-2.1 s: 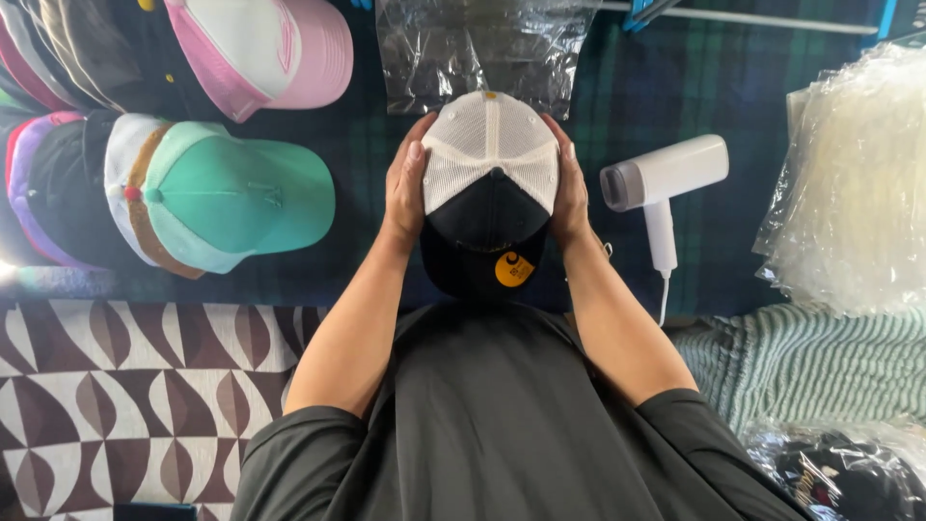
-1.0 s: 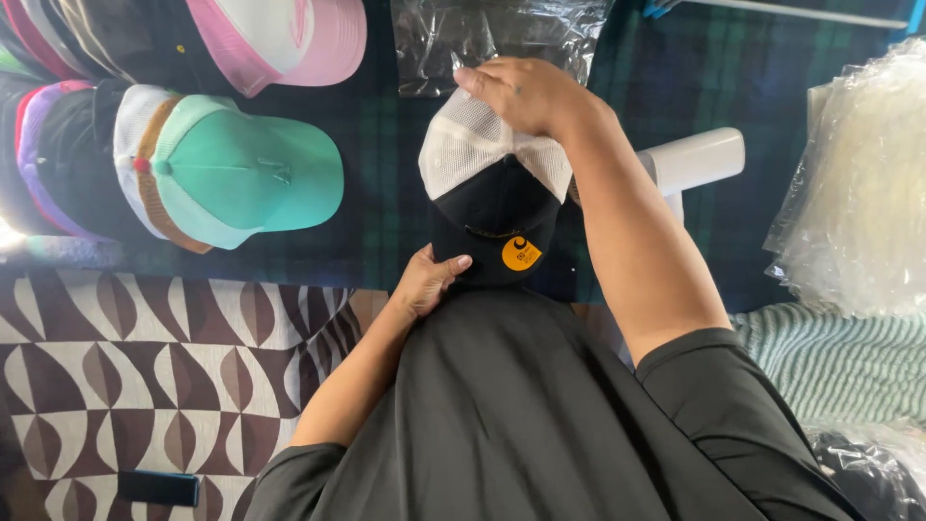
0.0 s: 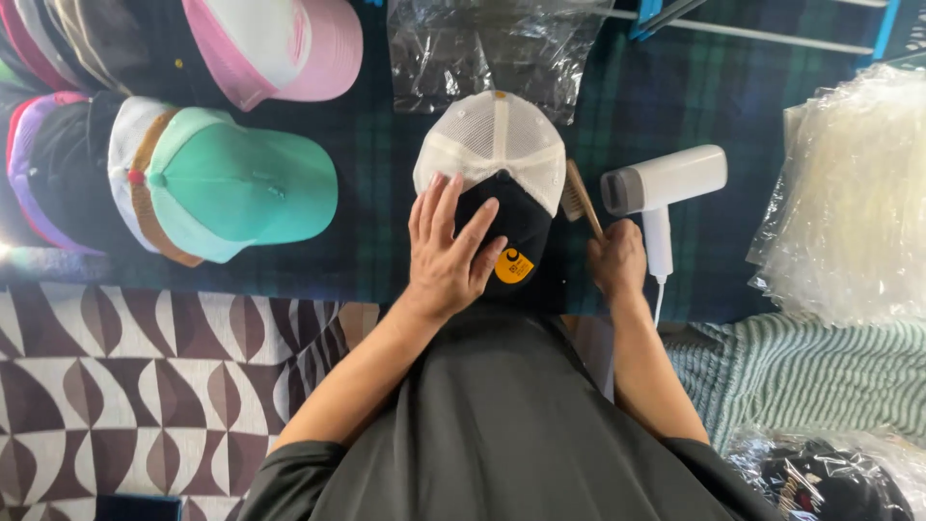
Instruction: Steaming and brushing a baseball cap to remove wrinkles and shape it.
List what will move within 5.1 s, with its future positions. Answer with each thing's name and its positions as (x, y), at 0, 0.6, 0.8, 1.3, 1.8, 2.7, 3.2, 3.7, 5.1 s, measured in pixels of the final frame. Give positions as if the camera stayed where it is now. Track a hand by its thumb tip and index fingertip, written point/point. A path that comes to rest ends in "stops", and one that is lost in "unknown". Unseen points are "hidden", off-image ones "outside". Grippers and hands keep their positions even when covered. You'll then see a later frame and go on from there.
wooden bristle brush: (582, 200) (597, 90) (520, 134) (568, 98) (589, 166) (568, 135) (595, 180) (452, 156) (389, 205)
left hand: (504, 238)/(496, 202) (503, 244)/(495, 208) (503, 244)/(494, 209) (504, 245)/(495, 209) (502, 244)/(495, 207) (500, 242)/(492, 206) (502, 244)/(495, 208) (458, 209)/(457, 198) (381, 245)/(377, 216)
right hand: (594, 240)/(611, 234) (622, 130)/(627, 104) (570, 168)/(568, 153) (612, 148)/(602, 130) (606, 223)/(612, 193) (589, 193)/(594, 167) (612, 229)/(617, 205) (502, 257)/(508, 228) (568, 181)/(567, 159)

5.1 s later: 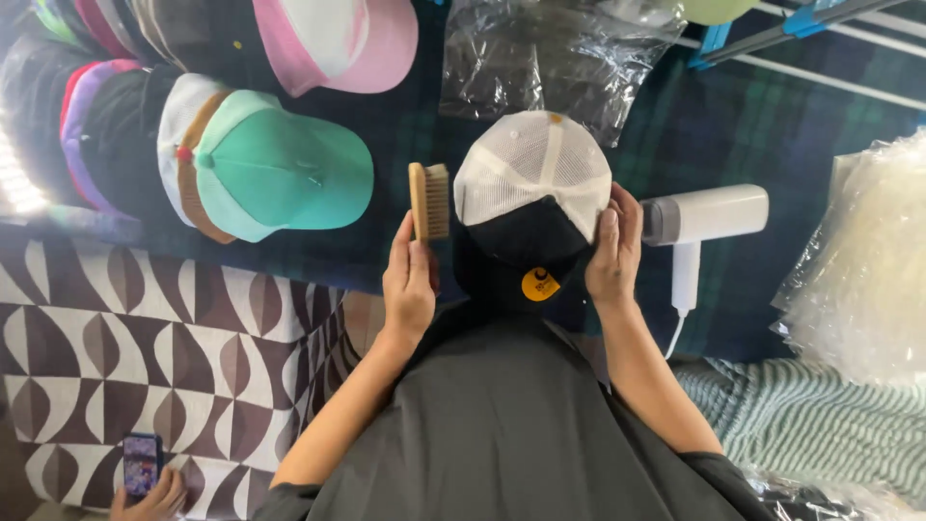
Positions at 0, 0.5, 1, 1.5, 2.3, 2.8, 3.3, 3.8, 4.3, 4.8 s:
wooden bristle brush: (425, 207) (452, 130) (468, 125) (411, 179) (551, 118) (628, 199) (674, 236) (486, 301) (633, 277) (631, 238)
left hand: (413, 245)/(412, 215) (432, 159)/(425, 129) (448, 129)/(444, 125) (407, 225)/(414, 213) (501, 238)/(489, 196) (494, 248)/(469, 194) (456, 247)/(463, 239) (441, 241)/(450, 254) (451, 244)/(455, 248) (448, 247)/(448, 232)
right hand: (611, 210)/(611, 186) (610, 213)/(619, 182) (614, 199)/(616, 172) (554, 267)/(566, 238) (606, 162)/(598, 146) (645, 234)/(641, 229) (665, 290)/(678, 282) (522, 325)/(526, 306) (638, 318)/(646, 320) (625, 285)/(637, 279)

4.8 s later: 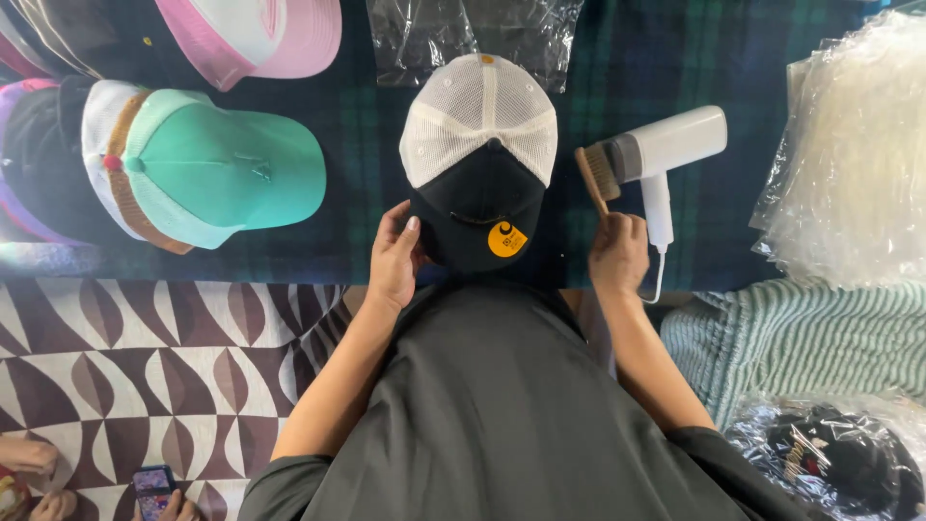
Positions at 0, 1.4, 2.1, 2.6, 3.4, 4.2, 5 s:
black and white mesh baseball cap: (479, 159) (487, 87) (428, 187) (446, 210) (480, 211) (463, 235) (488, 242)
wooden bristle brush: (596, 181) hidden (578, 194) (573, 184) (489, 209) (490, 240) (439, 266)
left hand: (413, 221)/(411, 207) (400, 96)/(396, 79) (454, 329)/(411, 279) (393, 254)/(384, 238) (437, 253)/(435, 243) (428, 249)/(409, 220) (425, 275)/(432, 248)
right hand: (601, 231)/(610, 222) (591, 82)/(559, 68) (461, 278)/(471, 238) (579, 228)/(598, 209) (520, 263)/(513, 230) (528, 283)/(523, 258) (492, 287)/(477, 277)

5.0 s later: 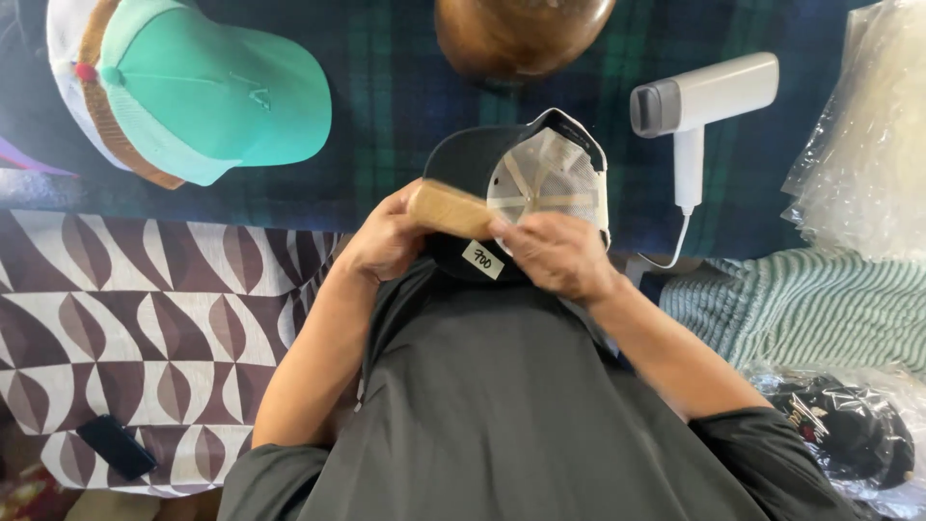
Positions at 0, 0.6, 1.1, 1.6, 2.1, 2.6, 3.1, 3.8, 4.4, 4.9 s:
black and white mesh baseball cap: (514, 188) (519, 195) (520, 196) (507, 205) (499, 169) (472, 159) (470, 144) (482, 140) stops
wooden bristle brush: (457, 213) (457, 198) (470, 217) (553, 129) (448, 208) (509, 234) (511, 190) (544, 167) (524, 184) (531, 183)
left hand: (441, 223)/(449, 193) (448, 235)/(456, 201) (448, 236)/(456, 201) (450, 227)/(455, 193) (412, 189)/(420, 174) (376, 173)/(389, 157) (402, 196)/(391, 177) (401, 205)/(397, 180) (400, 179)/(387, 142) (406, 178)/(395, 138)
right hand: (514, 239)/(499, 227) (562, 196)/(552, 170) (523, 242)/(510, 230) (572, 197)/(573, 166) (505, 242)/(489, 224) (549, 268)/(542, 249) (548, 246)/(541, 209) (565, 217)/(567, 185) (552, 228)/(549, 200) (556, 228)/(558, 197)

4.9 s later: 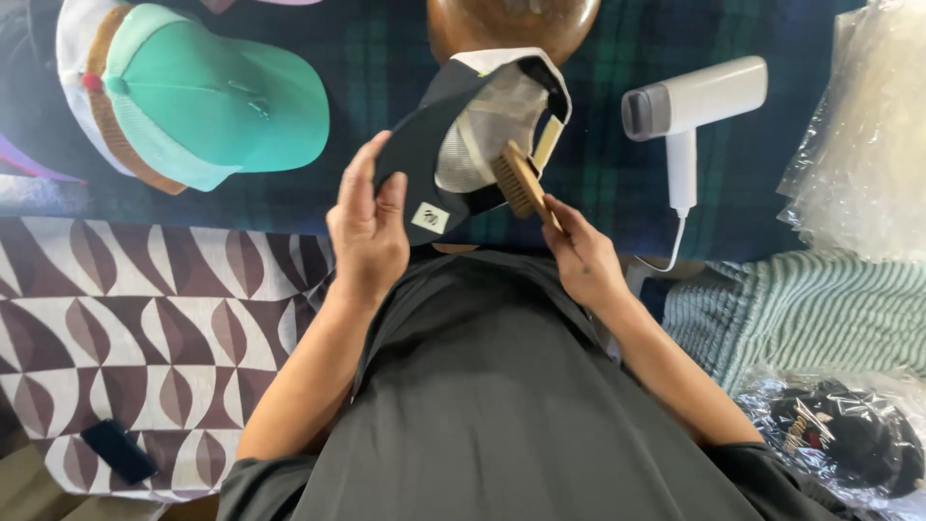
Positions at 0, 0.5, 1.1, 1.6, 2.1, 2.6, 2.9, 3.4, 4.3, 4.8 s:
black and white mesh baseball cap: (466, 142) (447, 148) (430, 151) (437, 141) (445, 181) (420, 166) (416, 146) (396, 142) (466, 144) (463, 142)
wooden bristle brush: (522, 184) (526, 179) (518, 208) (423, 267) (381, 286) (461, 170) (491, 176) (476, 152) (465, 214) (505, 188)
left hand: (395, 177)/(382, 138) (366, 163)/(348, 125) (362, 131)/(351, 87) (360, 104)/(357, 68) (402, 170)/(396, 144) (366, 107)/(380, 121) (354, 154)/(354, 122) (350, 195)/(319, 181) (411, 192)/(389, 172) (407, 143)/(402, 110)
right hand: (548, 228)/(549, 197) (545, 225)/(549, 189) (530, 257)/(552, 222) (481, 264)/(482, 262) (441, 278)/(431, 265) (520, 193)/(501, 165) (535, 222)/(532, 197) (507, 206)/(516, 182) (502, 252)/(496, 233) (550, 227)/(546, 211)

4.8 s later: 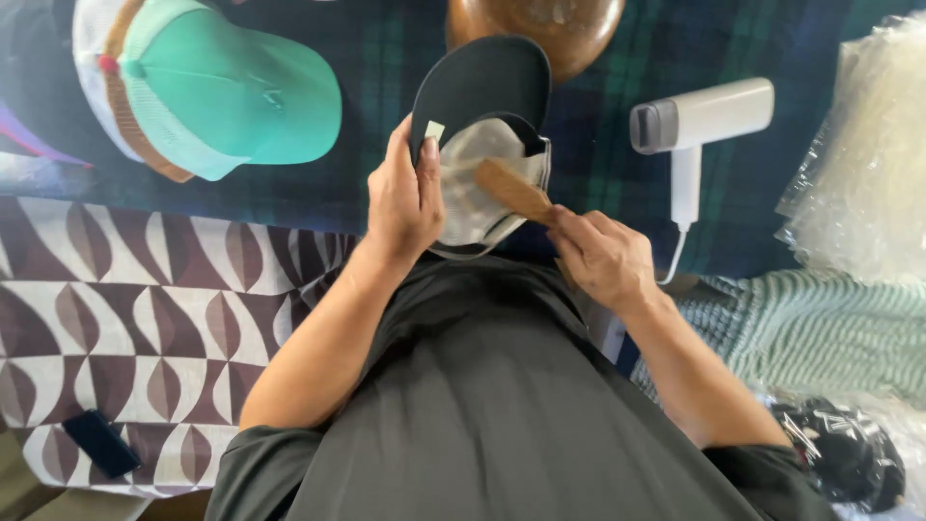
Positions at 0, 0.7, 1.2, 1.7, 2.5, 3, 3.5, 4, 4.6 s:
black and white mesh baseball cap: (480, 145) (509, 127) (495, 141) (493, 143) (507, 139) (487, 129) (480, 154) (551, 178) (559, 157)
wooden bristle brush: (515, 192) (504, 180) (475, 227) (533, 164) (478, 218) (536, 168) (619, 148) (637, 100) (717, 110)
left hand: (426, 142)/(422, 110) (455, 137)/(461, 107) (426, 159)/(421, 124) (434, 175)/(430, 142) (448, 161)/(439, 129) (424, 116)/(415, 89) (401, 188)/(384, 178) (449, 228)/(439, 161) (481, 192)/(483, 157)
right hand: (558, 234)/(555, 217) (538, 217)/(535, 202) (512, 261)/(511, 237) (551, 216)/(560, 199) (502, 246)/(499, 226) (573, 200)/(583, 207) (566, 208)/(604, 205) (640, 146)/(667, 168) (712, 177)/(698, 235)

